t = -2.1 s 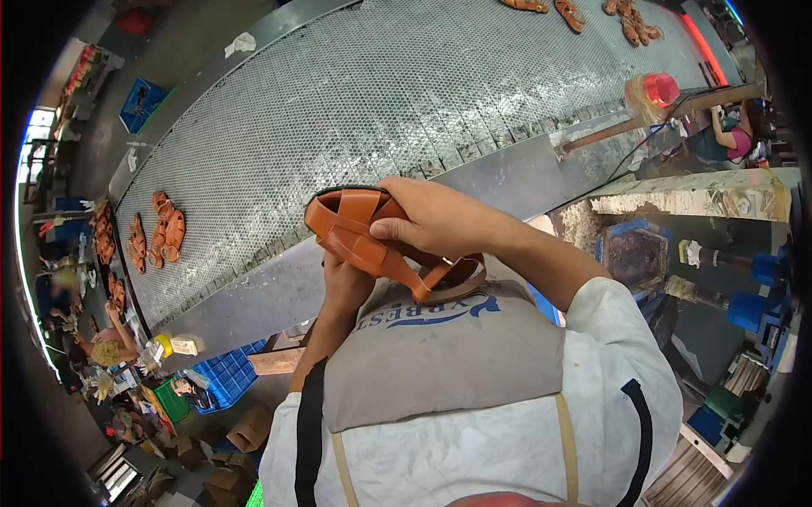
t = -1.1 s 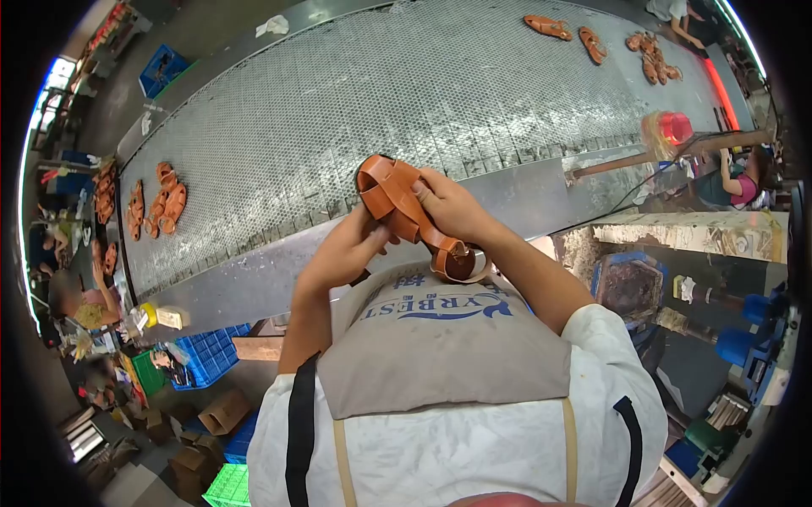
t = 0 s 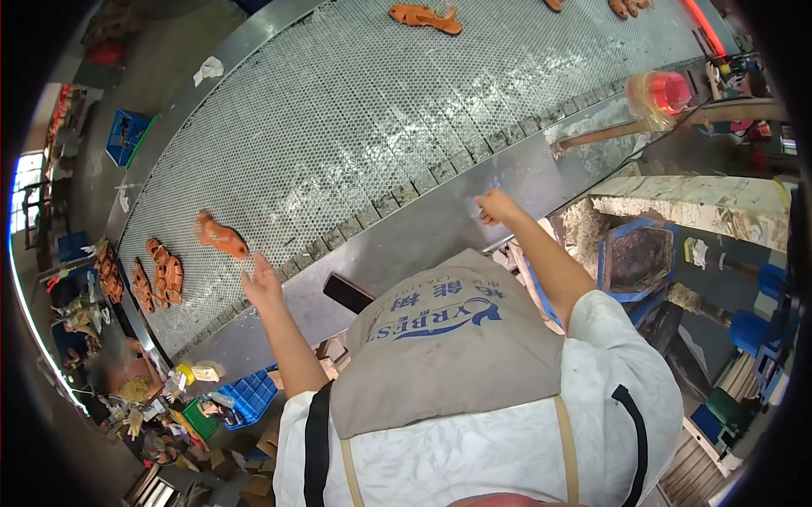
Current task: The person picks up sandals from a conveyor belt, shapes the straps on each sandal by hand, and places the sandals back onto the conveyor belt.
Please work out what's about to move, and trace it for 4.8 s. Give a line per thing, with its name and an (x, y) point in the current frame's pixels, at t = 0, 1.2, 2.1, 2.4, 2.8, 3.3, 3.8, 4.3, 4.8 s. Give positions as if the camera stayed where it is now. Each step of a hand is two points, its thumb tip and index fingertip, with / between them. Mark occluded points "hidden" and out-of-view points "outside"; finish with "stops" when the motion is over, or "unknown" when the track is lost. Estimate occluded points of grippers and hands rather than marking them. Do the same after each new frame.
brown leather sandal: (222, 236) (158, 250) stops
brown leather sandal: (425, 18) (410, 31) (399, 296) (441, 250) (468, 237) (452, 281) (421, 294) (403, 287) (388, 295)
left hand: (248, 267)/(254, 256) (362, 240)/(368, 241) (324, 255)/(355, 231) (429, 277)/(424, 264) (393, 278)/(396, 280) (384, 283)/(391, 255) (369, 290)/(377, 269) (333, 320)/(354, 262) (338, 338)/(327, 296)
right hand: (474, 198)/(478, 206) (437, 64)/(441, 57) (428, 320)/(451, 305) (422, 262)/(420, 248) (449, 244)/(462, 229) (461, 269)/(452, 255) (425, 291)/(424, 261) (391, 299)/(379, 283) (382, 320)/(376, 310)

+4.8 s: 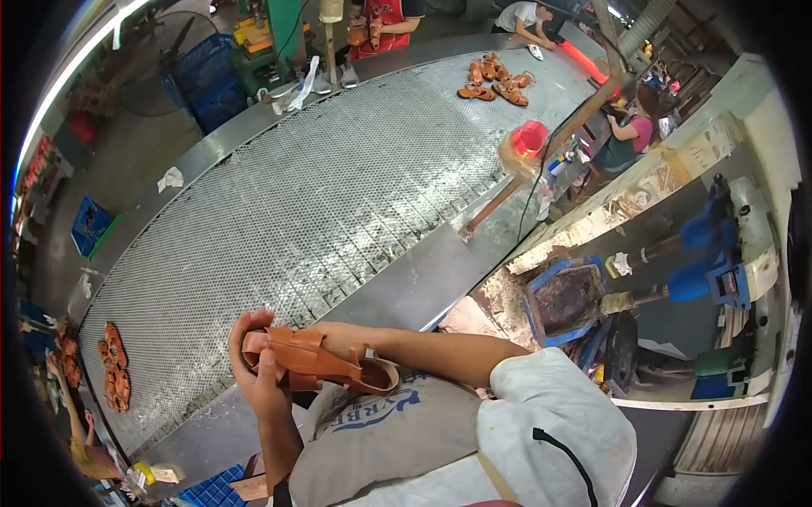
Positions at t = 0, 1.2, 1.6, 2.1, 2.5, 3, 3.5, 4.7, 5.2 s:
brown leather sandal: (315, 359) (204, 356) (140, 372) stops
brown leather sandal: (388, 109) (388, 109) (388, 109) (388, 109) (444, 110) (453, 134) (443, 160) (361, 300) (373, 347)
left hand: (259, 348)/(254, 322) (210, 383)/(219, 375) (287, 340)/(291, 339) (365, 346)/(334, 331) (359, 349)/(334, 334) (364, 349)/(336, 333) (355, 351)/(343, 336) (338, 316)/(336, 307) (322, 343)/(321, 333)
right hand: (304, 364)/(301, 361) (371, 312)/(377, 319) (396, 293)/(399, 301) (442, 182)/(446, 181) (442, 157)/(454, 145) (432, 183)/(435, 178) (435, 207)/(433, 202) (358, 289)/(361, 277) (341, 354)/(338, 336)

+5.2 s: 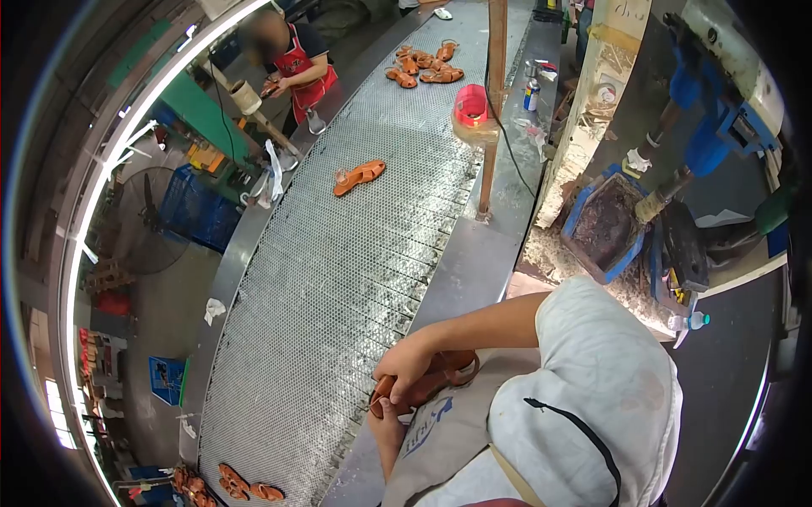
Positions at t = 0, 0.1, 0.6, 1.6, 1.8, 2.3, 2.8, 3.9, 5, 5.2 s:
brown leather sandal: (421, 384) (417, 390) (370, 400) (369, 399) (368, 399) (366, 408) (368, 411) (292, 416) (236, 428) (236, 428)
brown leather sandal: (359, 176) (359, 176) (359, 176) (359, 176) (359, 176) (359, 176) (359, 176) (359, 176) (317, 329) (346, 373)
left hand: (382, 397)/(382, 386) (382, 397)/(386, 389) (343, 418)/(325, 393) (342, 421)/(345, 408) (344, 418)/(348, 409) (336, 421)/(351, 423) (335, 420)/(350, 423) (310, 435)/(315, 438) (345, 367)/(343, 364) (355, 383)/(357, 380)
right hand: (397, 402)/(392, 385) (395, 401)/(390, 387) (358, 422)/(350, 393) (364, 425)/(343, 408) (365, 423)/(344, 406) (366, 432)/(357, 416) (367, 431)/(358, 413) (399, 304)/(400, 293) (339, 340)/(355, 334) (359, 376)/(347, 353)

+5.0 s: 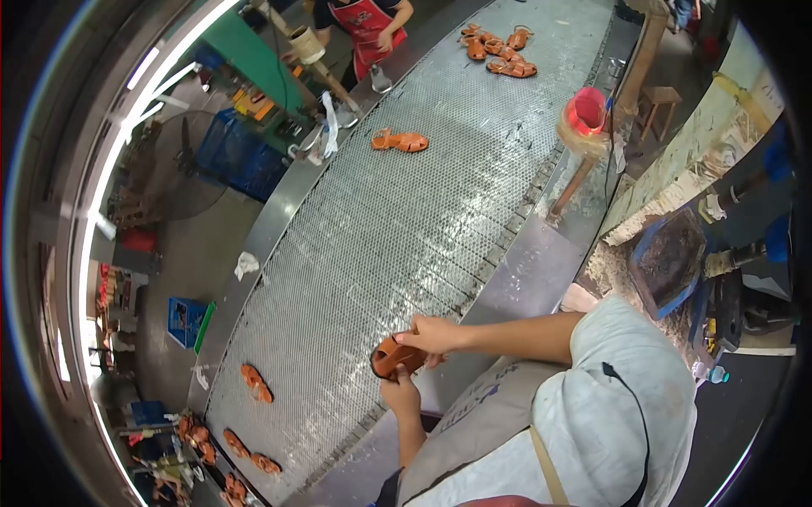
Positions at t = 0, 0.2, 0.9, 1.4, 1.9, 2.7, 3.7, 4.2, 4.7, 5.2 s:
brown leather sandal: (401, 354) (433, 407) (417, 402) (467, 358) (478, 356) (474, 358) (488, 341) (497, 335) (505, 327) (509, 326)
left hand: (399, 364)/(394, 358) (411, 388)/(410, 381) (406, 399)/(413, 384) outside outside outside outside outside outside outside
right hand: (402, 340)/(416, 332) (421, 387)/(409, 357) (412, 383)/(418, 366) (459, 333)/(469, 322) (470, 332)/(481, 323) (460, 337)/(472, 325) (475, 320)/(491, 311) (495, 313)/(501, 310) (505, 308)/(509, 306) (509, 305)/(513, 306)

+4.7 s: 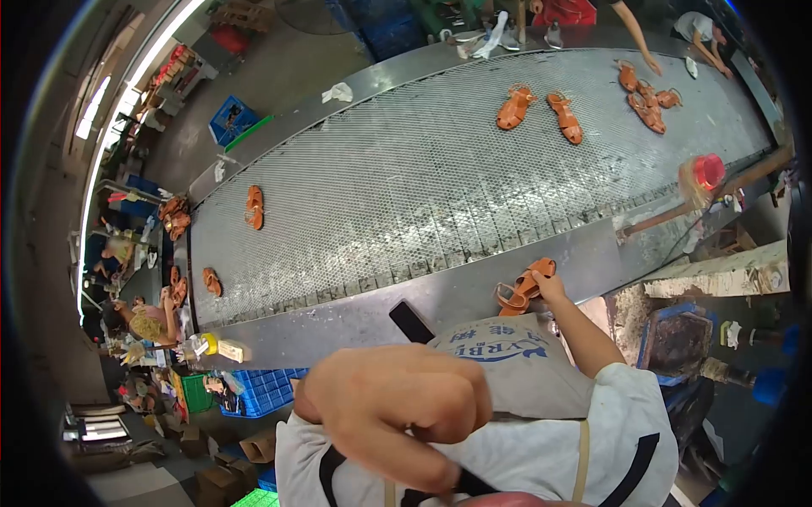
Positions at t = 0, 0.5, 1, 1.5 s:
left hand: (451, 478)/(433, 466) (509, 383)/(463, 406) (522, 364)/(493, 388) (555, 341)/(532, 366)
right hand: (535, 273)/(537, 276) (540, 273)/(540, 279) (545, 285)/(546, 283) (552, 282)/(553, 280)

